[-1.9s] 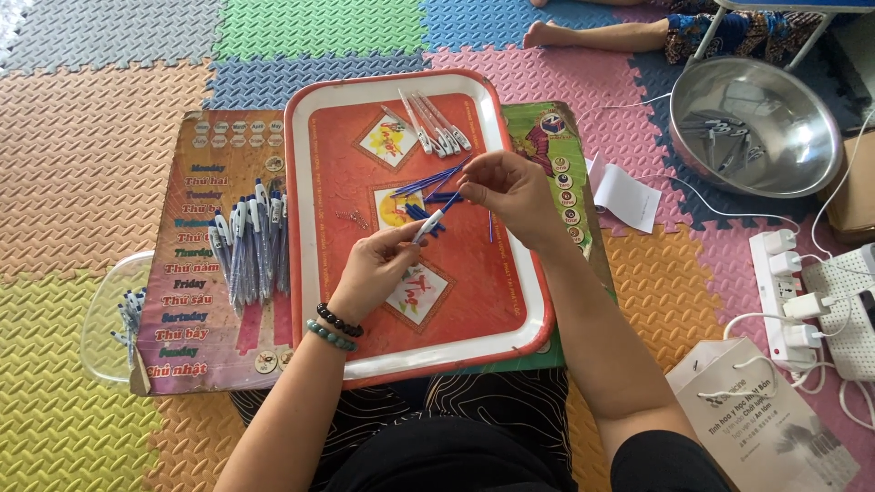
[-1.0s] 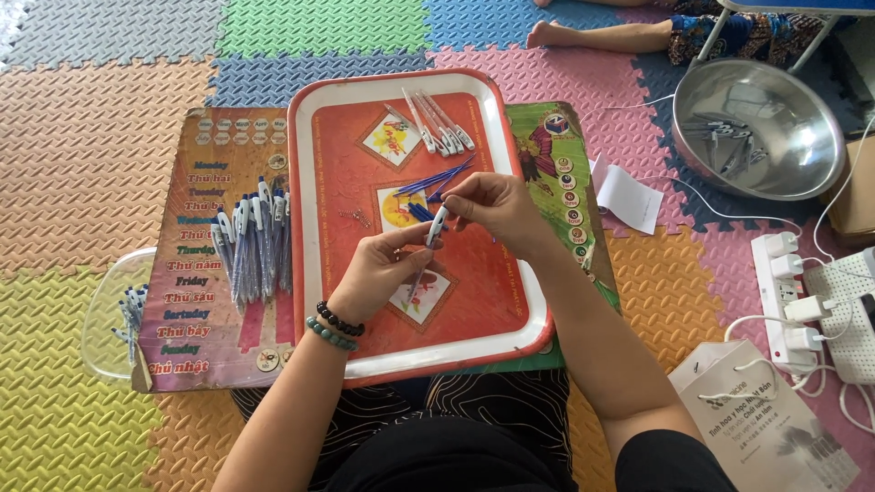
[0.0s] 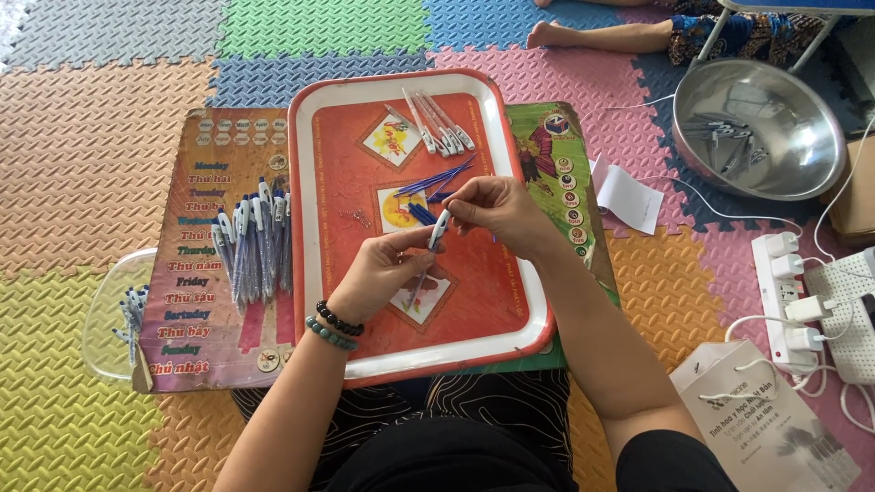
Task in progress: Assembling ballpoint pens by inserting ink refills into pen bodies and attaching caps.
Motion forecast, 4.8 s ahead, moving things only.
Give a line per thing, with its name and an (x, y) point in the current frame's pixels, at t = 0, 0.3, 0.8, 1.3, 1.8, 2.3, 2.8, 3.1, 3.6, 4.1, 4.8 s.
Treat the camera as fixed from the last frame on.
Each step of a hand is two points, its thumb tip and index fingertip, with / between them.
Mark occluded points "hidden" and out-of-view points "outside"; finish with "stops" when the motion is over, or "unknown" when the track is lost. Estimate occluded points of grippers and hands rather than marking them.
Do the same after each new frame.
white and clear pen barrel: (436, 236) (347, 196) (268, 220) hidden hidden hidden hidden hidden hidden hidden hidden
bunch of empty pen barrels: (439, 124) (439, 124) (439, 124) (439, 124) (447, 130) (433, 134) (391, 181) (374, 189) stops
white and clear pen barrel: hidden hidden hidden hidden hidden hidden hidden (386, 155) (451, 219) (458, 235) (456, 243)
left hand: (433, 258)/(437, 228) (351, 220)/(345, 198) (284, 225)/(264, 202) (374, 171)/(383, 157) (416, 137)/(449, 115) (409, 140)/(428, 127) (367, 204)/(380, 175) (393, 178)/(381, 146) (448, 233)/(453, 215) (451, 249)/(457, 226) (451, 254)/(458, 228)
right hand: (447, 206)/(447, 203) (465, 186)/(471, 182) (485, 183)/(486, 177) (430, 191)/(430, 192) (437, 224)/(439, 216) (466, 211)/(465, 204) (498, 171)/(496, 164) (519, 131)/(518, 127) (469, 188)/(466, 184) (461, 206)/(456, 208) (464, 215)/(461, 212)

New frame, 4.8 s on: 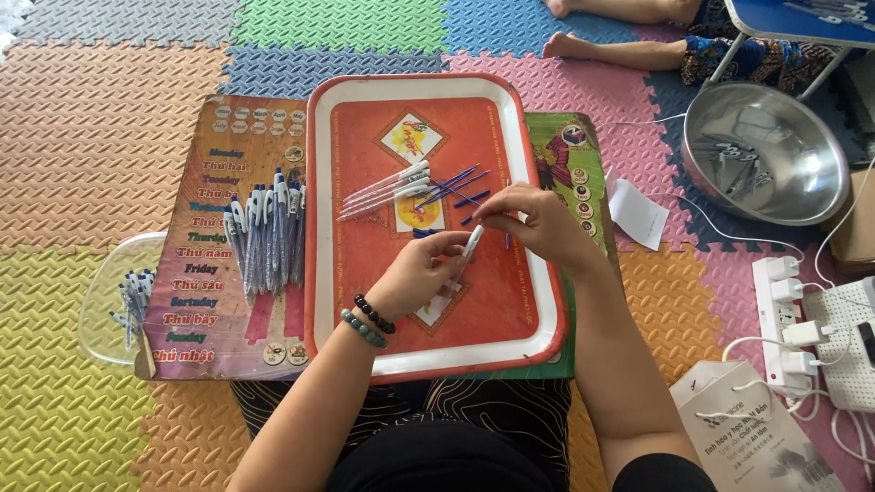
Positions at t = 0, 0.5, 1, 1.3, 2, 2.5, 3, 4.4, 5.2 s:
white and clear pen barrel: (469, 249) (416, 193) (445, 221) (450, 226) (455, 229) (440, 211) (445, 223) (462, 231) (463, 233)
thin blue ink refill: hidden hidden (503, 183) (501, 191) (494, 201) hidden hidden hidden hidden
short blue pen plunger: (469, 219) (469, 219) (469, 219) (469, 219) (469, 219) (476, 206) (478, 201) hidden hidden
left hand: (463, 259)/(471, 234) (416, 205)/(413, 181) (438, 232)/(445, 212) (439, 238)/(451, 217) (441, 245)/(457, 222) (436, 223)/(438, 201) (437, 238)/(445, 215) (455, 243)/(462, 224) (457, 243)/(466, 227)
right hand: (480, 221)/(477, 218) (485, 209)/(489, 203) (543, 158)/(537, 164) (534, 162)/(533, 167) (514, 175)/(514, 178) (486, 208)/(491, 202) (492, 197)/(491, 195) (480, 198)/(483, 197) (475, 207)/(477, 211)

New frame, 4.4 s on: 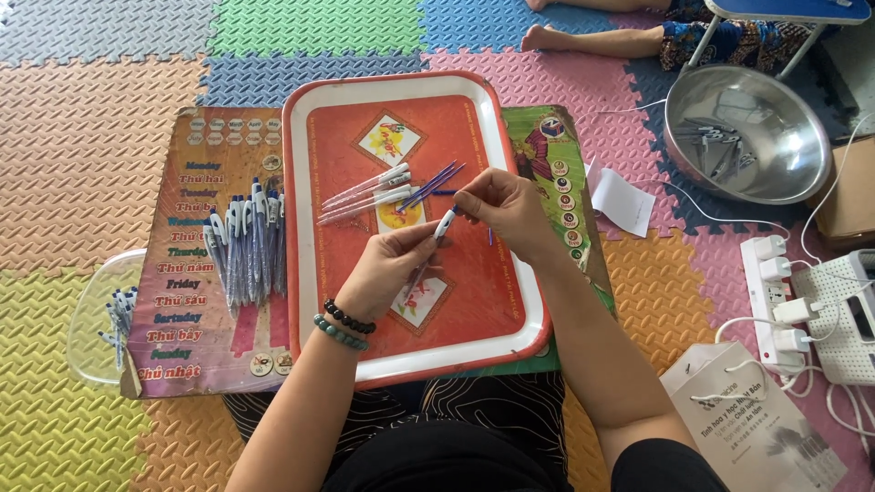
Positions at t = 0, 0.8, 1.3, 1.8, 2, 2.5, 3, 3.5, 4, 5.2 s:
white and clear pen barrel: (442, 230) (442, 231) (428, 222) (251, 212) (250, 212) hidden hidden hidden hidden hidden
white and clear pen barrel: hidden hidden hidden hidden (384, 198) (387, 199) (399, 193) (415, 213) hidden hidden
left hand: (435, 241)/(442, 222) (437, 241)/(446, 225) (425, 235)/(427, 216) (253, 223)/(241, 208) (256, 220)/(243, 205) (360, 224)/(361, 223) (396, 209)/(394, 194) (419, 231)/(421, 214) (437, 235)/(432, 199) (434, 205)/(422, 185)
right hand: (456, 195)/(460, 194) (452, 204)/(455, 208) (455, 197)/(454, 194) (481, 178)/(486, 176) (484, 183)/(487, 179) (470, 194)/(471, 190) (449, 209)/(448, 200) (448, 213)/(449, 207) (436, 225)/(438, 214) (438, 216)/(442, 216)

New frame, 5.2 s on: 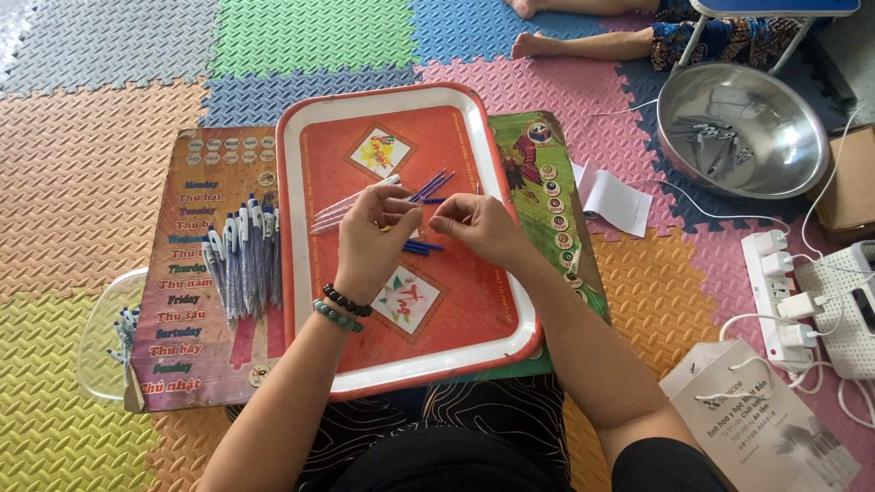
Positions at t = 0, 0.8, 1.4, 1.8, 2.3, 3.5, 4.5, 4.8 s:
white and clear pen barrel: hidden (421, 200) (434, 223) (410, 206) (436, 234) (407, 207) (430, 225) (431, 226)
thin blue ink refill: (473, 230) (473, 230) (473, 230) (482, 234) (481, 174) hidden hidden hidden
short blue pen plunger: (433, 201) (433, 201) (433, 201) (433, 201) (433, 201) (441, 209) (454, 203) (453, 201)
left hand: (419, 212)/(407, 194) (408, 221)/(414, 207) (421, 238)/(429, 224) (401, 228)/(407, 215) (425, 252)/(435, 234) (401, 223)/(409, 205) (415, 240)/(428, 222) (416, 241)/(429, 223)
right hand: (425, 223)/(429, 223) (455, 185)/(458, 176) (440, 202)/(436, 197) (483, 228)/(483, 223) (490, 162)/(524, 123) (452, 208)/(454, 202) (461, 186)/(467, 188) (462, 188)/(463, 182)

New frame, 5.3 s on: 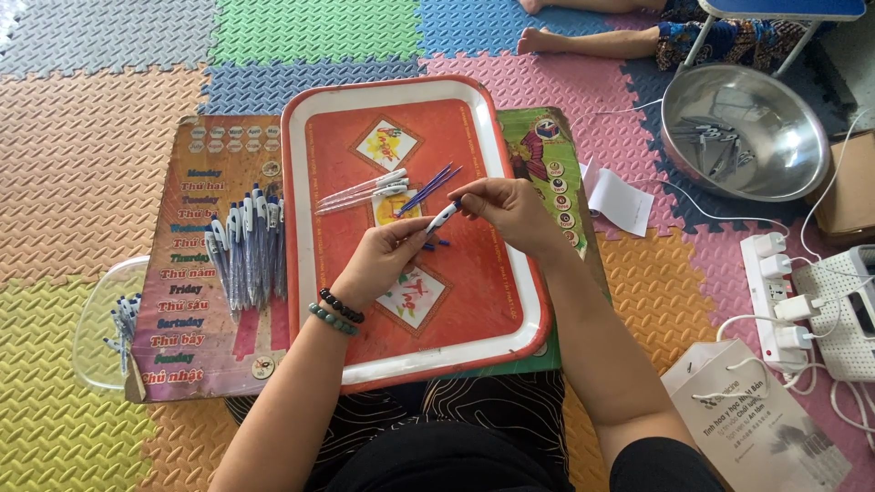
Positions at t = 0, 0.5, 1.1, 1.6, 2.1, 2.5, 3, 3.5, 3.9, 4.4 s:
white and clear pen barrel: (439, 220) (436, 221) (392, 201) (240, 228) hidden hidden hidden hidden hidden hidden
white and clear pen barrel: hidden hidden hidden hidden (391, 193) (390, 189) (413, 188) (428, 202) (395, 184) (394, 186)
left hand: (423, 235)/(435, 217) (421, 235)/(432, 218) (389, 219)/(393, 199) (247, 237)/(238, 226) (371, 204)/(374, 193) (364, 204)/(368, 204) (402, 202)/(399, 186) (425, 225)/(423, 206) (390, 208)/(388, 190) (394, 211)/(390, 193)
right hand: (462, 197)/(454, 195) (454, 203)/(454, 212) (457, 195)/(450, 178) (457, 199)/(458, 193) (424, 238)/(419, 233) (403, 243)/(395, 241) (462, 160)/(463, 157) (450, 172)/(452, 169) (469, 168)/(457, 163) (460, 182)/(461, 184)

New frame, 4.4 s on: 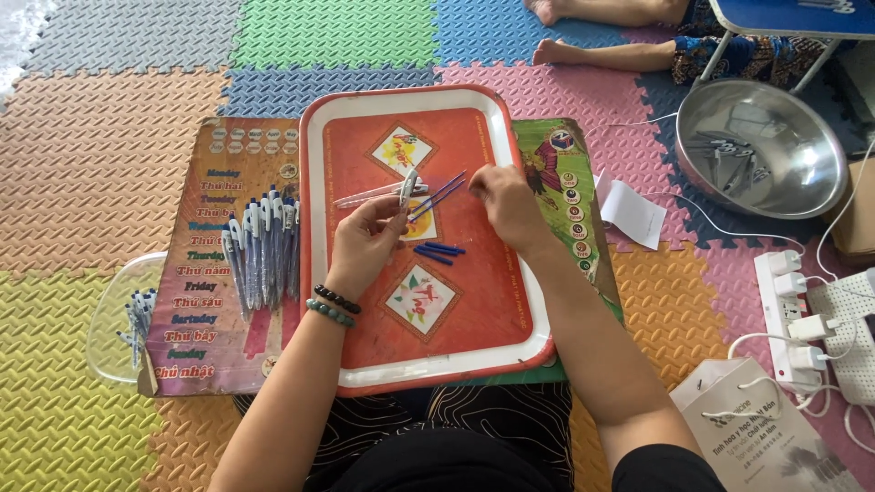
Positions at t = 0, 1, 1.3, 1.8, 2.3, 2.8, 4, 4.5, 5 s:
white and clear pen barrel: (406, 191) (421, 207) (398, 196) (422, 208) (438, 222) (432, 215) (436, 222) (440, 224) (326, 185)
thin blue ink refill: (442, 181) (440, 148) hidden hidden hidden hidden hidden hidden hidden
short blue pen plunger: (444, 247) (444, 247) (439, 249) (457, 205) (467, 185) (460, 194) hidden hidden hidden
left hand: (405, 216)/(402, 198) (424, 229)/(420, 208) (407, 213)/(401, 194) (424, 229)/(417, 207) (430, 248)/(433, 227) (419, 232)/(419, 218) (424, 235)/(424, 221) (426, 237)/(431, 224) (318, 204)/(318, 193)
right hand: (471, 190)/(472, 191) (447, 194)/(446, 181) (444, 247)/(446, 242) (452, 210)/(457, 174) (465, 186)/(475, 165) (470, 181)/(470, 176) (455, 205)/(457, 217) (456, 212)/(454, 211) (457, 236)/(456, 230)

